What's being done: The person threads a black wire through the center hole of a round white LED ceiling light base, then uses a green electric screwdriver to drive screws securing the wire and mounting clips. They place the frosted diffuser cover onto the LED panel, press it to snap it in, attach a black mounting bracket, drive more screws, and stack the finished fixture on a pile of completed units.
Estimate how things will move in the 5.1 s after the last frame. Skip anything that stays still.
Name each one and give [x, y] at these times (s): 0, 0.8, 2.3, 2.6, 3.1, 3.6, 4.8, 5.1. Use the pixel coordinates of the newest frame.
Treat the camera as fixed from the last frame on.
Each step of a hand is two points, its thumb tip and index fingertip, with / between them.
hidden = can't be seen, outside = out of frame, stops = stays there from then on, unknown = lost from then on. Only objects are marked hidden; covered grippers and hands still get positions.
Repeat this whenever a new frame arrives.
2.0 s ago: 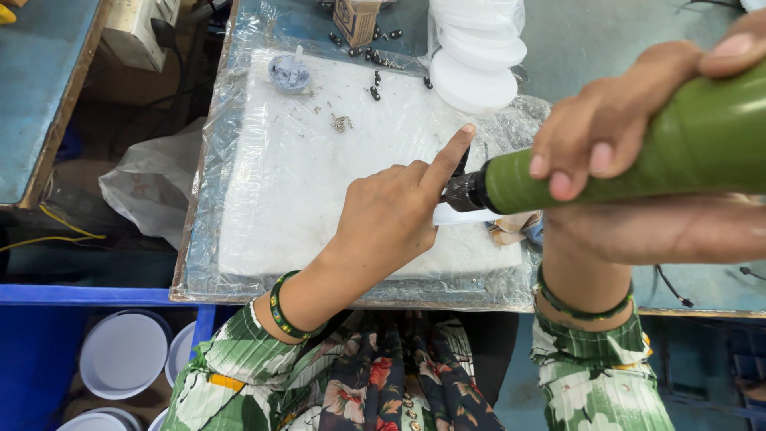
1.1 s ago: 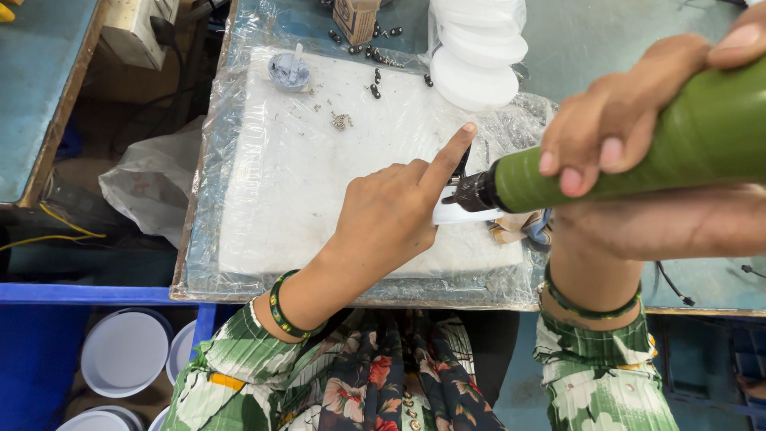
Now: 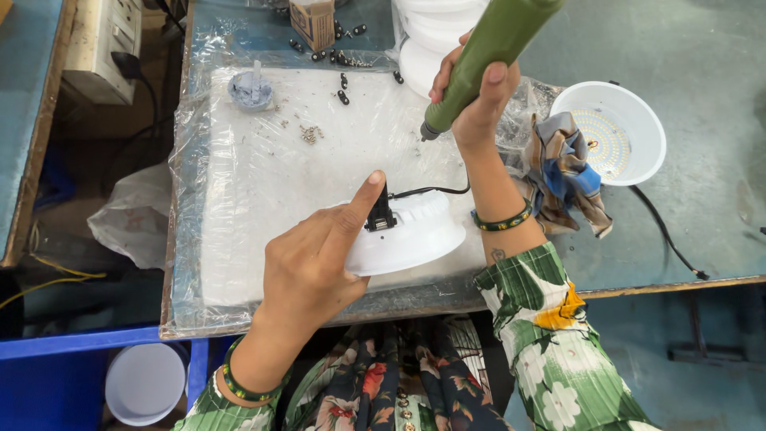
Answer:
right hand: [503, 73]/[465, 45] [543, 54]/[491, 19] [516, 58]/[469, 31] [499, 65]/[458, 43] [511, 64]/[467, 41] [523, 62]/[476, 36] [528, 64]/[475, 43] [534, 58]/[478, 37]

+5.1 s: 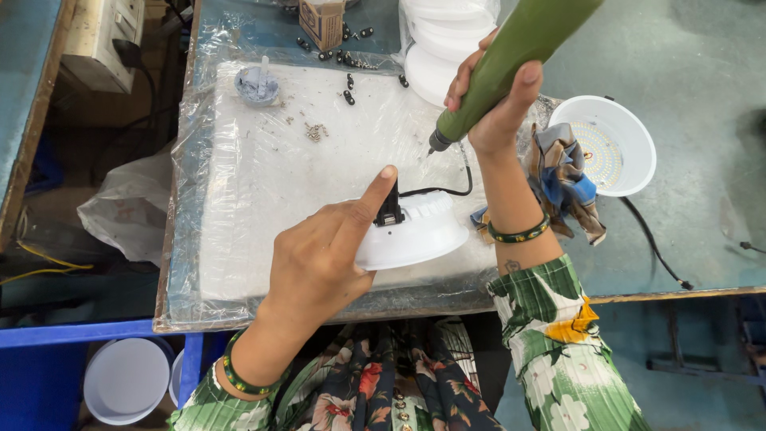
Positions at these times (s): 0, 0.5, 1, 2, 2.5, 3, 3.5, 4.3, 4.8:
green electric screwdriver: [506, 66] [649, 75] [629, 152] [599, 145] [595, 125] [585, 133] [575, 136] [605, 92] [511, 42]
round white LED light fixture with black clips: [403, 231] [417, 202] [430, 201] [426, 191] [428, 199] [428, 201] [427, 202] [429, 201] [403, 182]
left hand: [352, 241]/[386, 168] [377, 216]/[409, 127] [389, 208]/[422, 123] [386, 201]/[415, 113] [396, 203]/[426, 119] [398, 202]/[425, 120] [399, 202]/[423, 120] [391, 201]/[421, 122] [420, 170]/[401, 78]
right hand: [541, 69]/[486, 46] outside/[655, 6] outside/[713, 106] outside/[706, 67] [708, 95]/[663, 26] [765, 172]/[639, 35] [742, 187]/[627, 48] outside/[639, 18] [573, 34]/[551, 37]

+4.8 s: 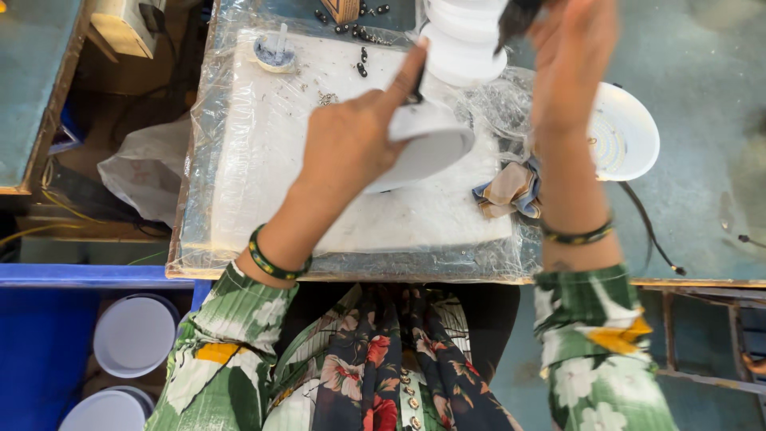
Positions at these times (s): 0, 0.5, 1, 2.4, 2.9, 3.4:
round white LED light fixture with black clips: [409, 146] [383, 139] [380, 111] [381, 117] [365, 107] [407, 144]
left hand: [426, 137]/[413, 41] [373, 141]/[359, 66] [354, 109]/[345, 68] [350, 151]/[336, 111] [363, 147]/[347, 125] [310, 136]/[245, 91]
right hand: [581, 10]/[561, 14] [411, 119]/[417, 102] [419, 96]/[413, 86] [397, 151]/[406, 126] [433, 163]/[460, 132] [433, 138]/[442, 123]

